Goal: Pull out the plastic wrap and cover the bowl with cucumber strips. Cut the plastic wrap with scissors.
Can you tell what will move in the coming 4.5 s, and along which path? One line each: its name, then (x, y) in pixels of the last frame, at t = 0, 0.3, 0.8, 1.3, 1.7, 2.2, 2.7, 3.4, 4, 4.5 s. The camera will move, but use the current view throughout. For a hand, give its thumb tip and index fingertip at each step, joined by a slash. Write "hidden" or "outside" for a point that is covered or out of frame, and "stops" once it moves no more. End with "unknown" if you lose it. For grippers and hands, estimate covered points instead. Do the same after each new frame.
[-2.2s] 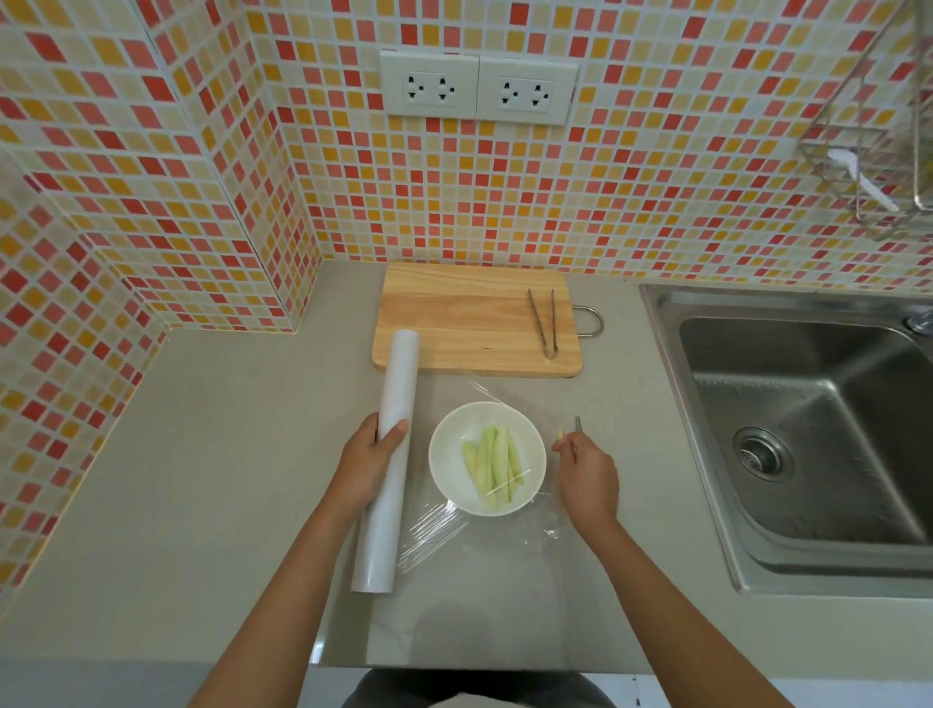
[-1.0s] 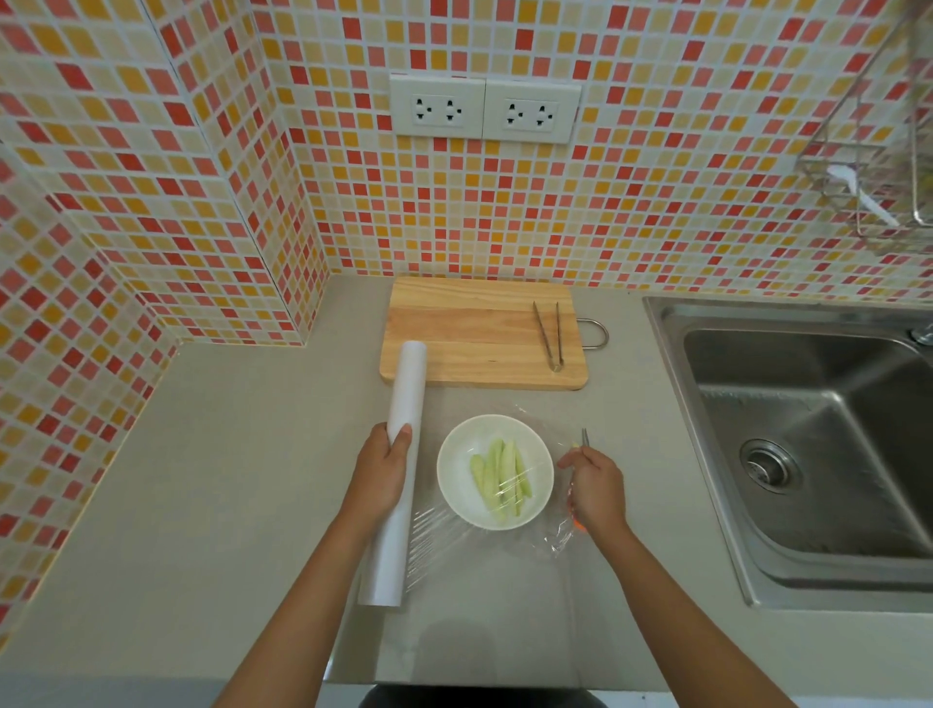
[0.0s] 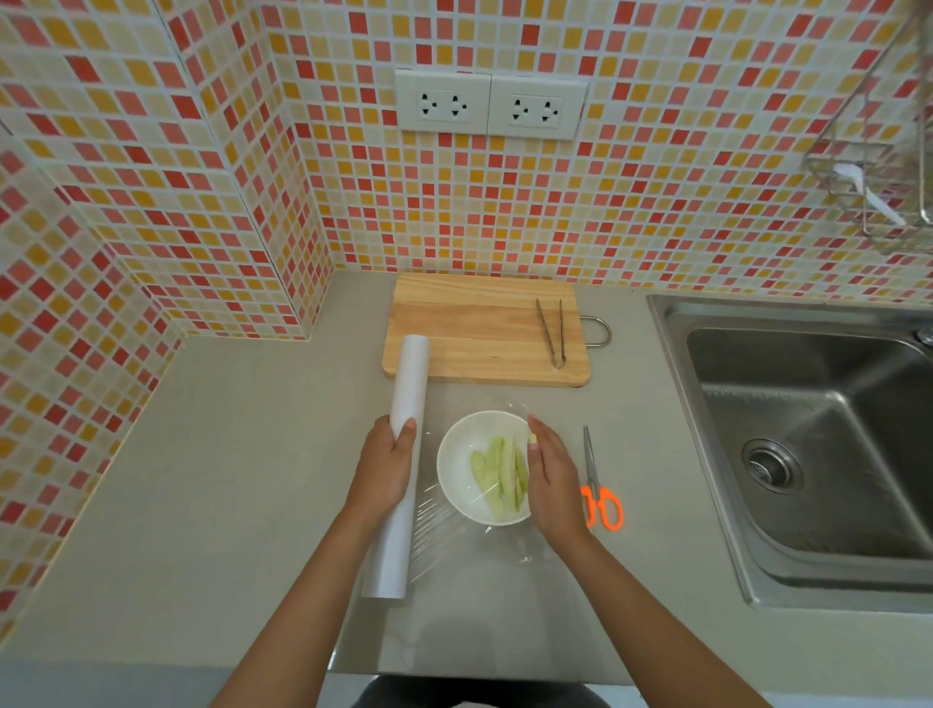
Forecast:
white roll of plastic wrap: (402, 467) (403, 466) (403, 466) (402, 466) (402, 464) (399, 464) (400, 462) (400, 450) stops
orange-handled scissors: (596, 489) (596, 489) (596, 489) (596, 489) (596, 489) (596, 489) (598, 499) (547, 551) outside outside
right hand: (534, 445)/(529, 420) (542, 439)/(531, 420) (617, 425)/(592, 417) (472, 450)/(510, 399) (530, 420)/(520, 402) (601, 450)/(599, 449) (594, 508)/(610, 519) (547, 487)/(540, 511) (435, 613)/(447, 668) (415, 615)/(424, 687)

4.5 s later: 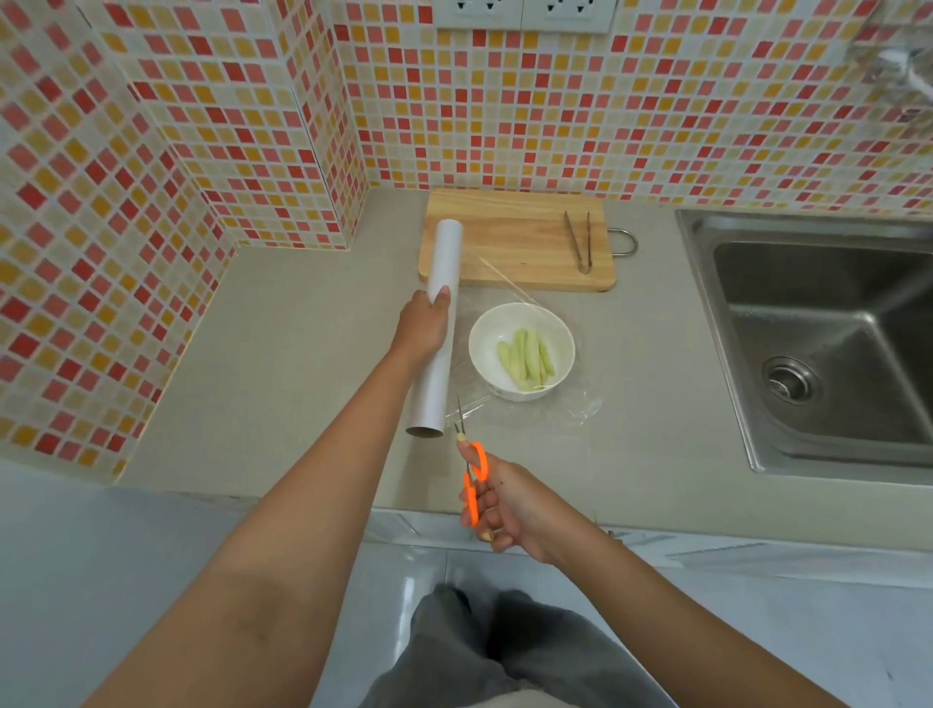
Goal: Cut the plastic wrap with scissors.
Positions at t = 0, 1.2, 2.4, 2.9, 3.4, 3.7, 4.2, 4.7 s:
orange-handled scissors: (469, 457) (450, 424) (451, 422) (447, 405) (447, 386) (448, 379) (447, 359) (447, 344)
left hand: (442, 288)/(438, 310) (438, 291)/(441, 316) (429, 290)/(438, 314) (428, 292)/(438, 317) (424, 293)/(437, 317) (423, 296)/(430, 313) (427, 292)/(432, 313) (429, 291)/(433, 311)
right hand: (457, 441)/(465, 499) (445, 421)/(446, 466) (449, 420)/(453, 469) (446, 402)/(451, 449) (448, 386)/(454, 433) (446, 377)/(447, 424) (446, 361)/(450, 407) (446, 348)/(448, 393)

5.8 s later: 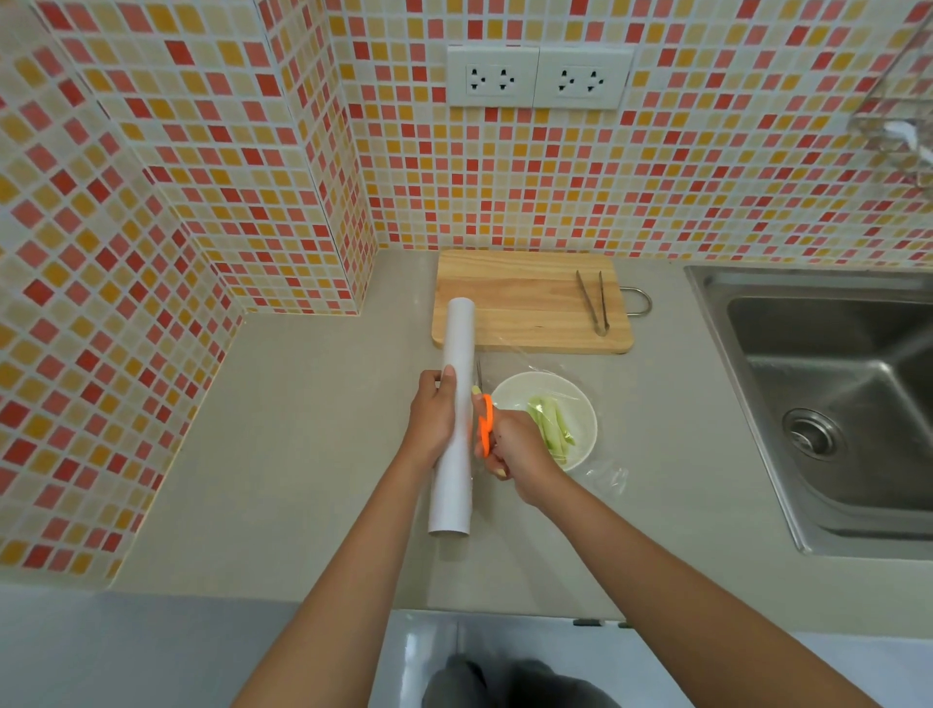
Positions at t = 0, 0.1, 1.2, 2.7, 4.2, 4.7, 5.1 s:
white roll of plastic wrap: (456, 416) (457, 415) (458, 412) (456, 415) (426, 447) (422, 466) (415, 472)
orange-handled scissors: (484, 403) (486, 398) (490, 345) (489, 301) (656, 352) (684, 473) (690, 478)
left hand: (447, 367)/(452, 381) (447, 366)/(453, 380) (447, 363)/(453, 375) (447, 363)/(457, 376) (429, 403)/(423, 407) (436, 434)/(413, 428) (425, 440)/(399, 434)
right hand: (474, 392)/(479, 442) (476, 385)/(481, 434) (475, 352)/(481, 390) (476, 319)/(477, 351) (618, 365)/(618, 397) (645, 461)/(651, 473) (657, 464)/(671, 475)

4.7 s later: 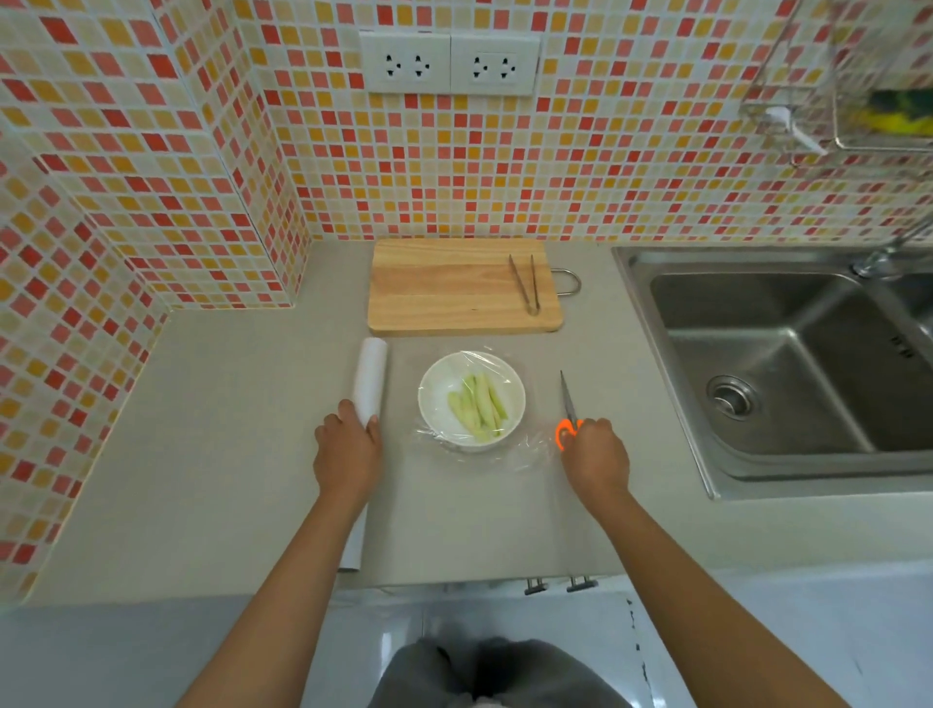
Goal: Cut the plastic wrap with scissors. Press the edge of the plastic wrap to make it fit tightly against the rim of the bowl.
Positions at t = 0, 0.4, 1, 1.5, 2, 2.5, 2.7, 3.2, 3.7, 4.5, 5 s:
white roll of plastic wrap: (360, 450) (352, 456) (350, 456) (347, 457) (339, 448) stops
orange-handled scissors: (571, 420) (579, 424) (569, 387) stops
left hand: (372, 418)/(350, 414) (361, 425)/(336, 421) (368, 417)/(334, 422) (360, 412)/(327, 417) (425, 367)/(424, 386) (417, 375)/(420, 396) (416, 377)/(417, 397) (408, 383)/(416, 396) (414, 388)/(418, 393) (416, 386)/(435, 379) (412, 390)/(426, 382)
right hand: (573, 428)/(581, 439) (584, 431)/(598, 440) (570, 393)/(579, 394) (559, 383)/(565, 387) (553, 375)/(555, 378) (539, 374)/(529, 379) (525, 370)/(512, 359) stops

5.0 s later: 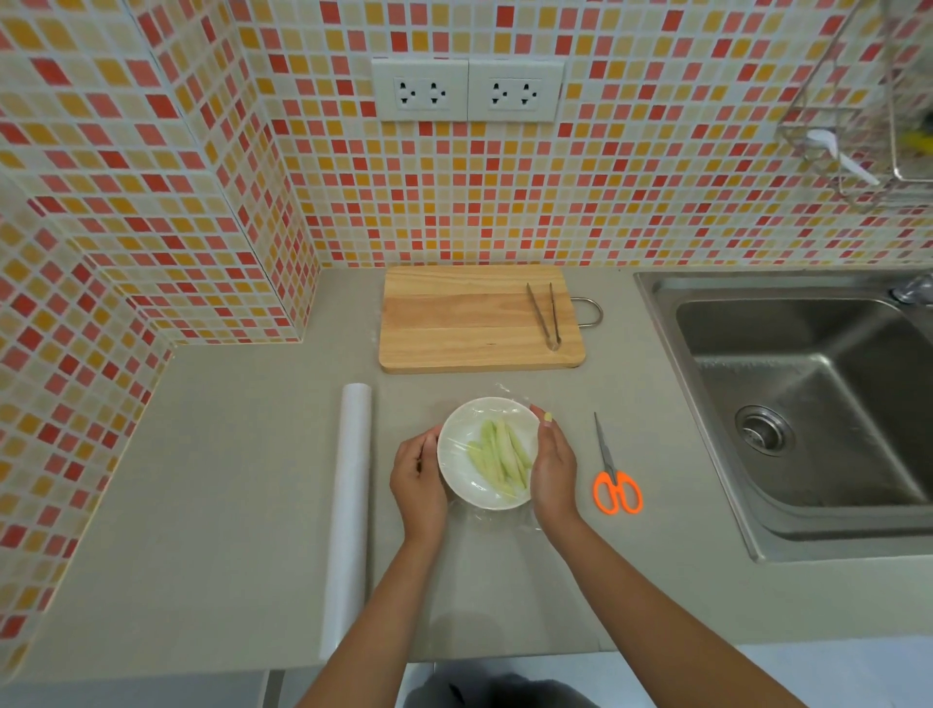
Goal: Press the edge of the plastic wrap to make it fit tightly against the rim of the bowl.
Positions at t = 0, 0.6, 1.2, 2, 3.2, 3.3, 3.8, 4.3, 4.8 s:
left hand: (427, 440)/(442, 431) (445, 419)/(441, 393) (427, 438)/(431, 420) (432, 419)/(446, 445) (430, 440)/(444, 433) (429, 435)/(448, 434) (423, 413)/(432, 403) (438, 416)/(447, 404) (428, 420)/(435, 407)
right hand: (545, 422)/(528, 405) (562, 418)/(537, 408) (585, 406)/(561, 394) (555, 425)/(533, 415) (553, 418)/(523, 414) (555, 418)/(522, 415) (553, 408)/(516, 409) (549, 424)/(528, 435) (525, 418)/(519, 445)

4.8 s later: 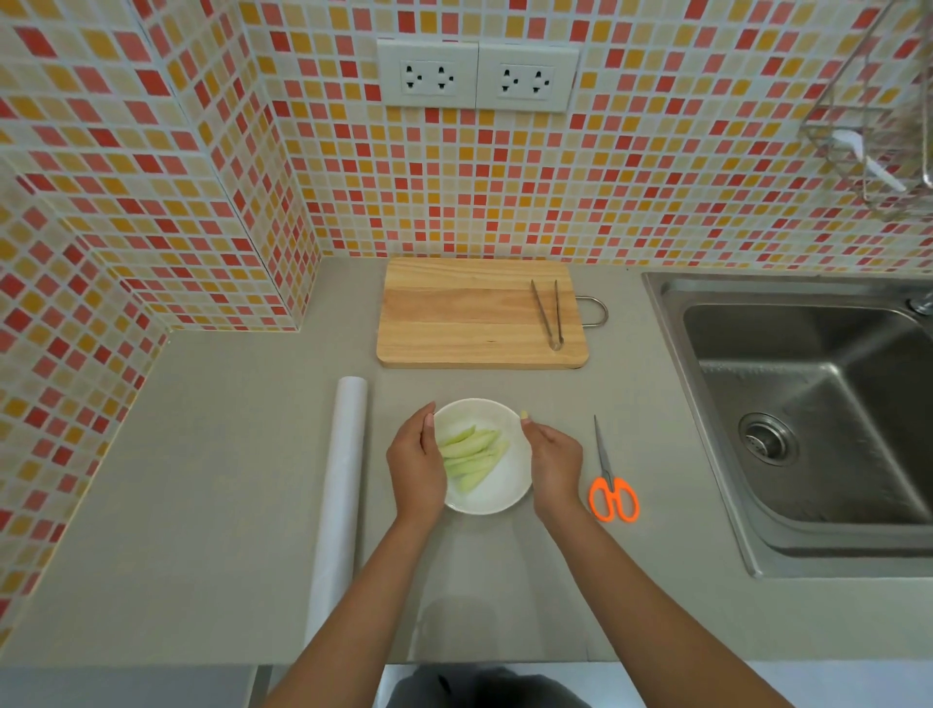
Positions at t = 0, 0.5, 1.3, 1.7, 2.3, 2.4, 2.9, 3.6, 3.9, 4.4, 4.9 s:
left hand: (422, 419)/(431, 405) (415, 426)/(430, 413) (416, 431)/(437, 416) (417, 432)/(438, 418) (413, 430)/(439, 424) (405, 429)/(440, 423) (408, 417)/(435, 409) (415, 413)/(459, 410) (442, 429)/(455, 431) (450, 422)/(461, 436) (441, 438)/(443, 436)
right hand: (523, 420)/(515, 446) (531, 427)/(532, 456) (532, 404)/(545, 448) (523, 420)/(551, 448) (520, 418)/(502, 409) (523, 413)/(500, 407) (560, 402)/(531, 400) (558, 398)/(518, 401) (562, 404)/(529, 407) (552, 391)/(515, 404) (545, 391)/(513, 407)

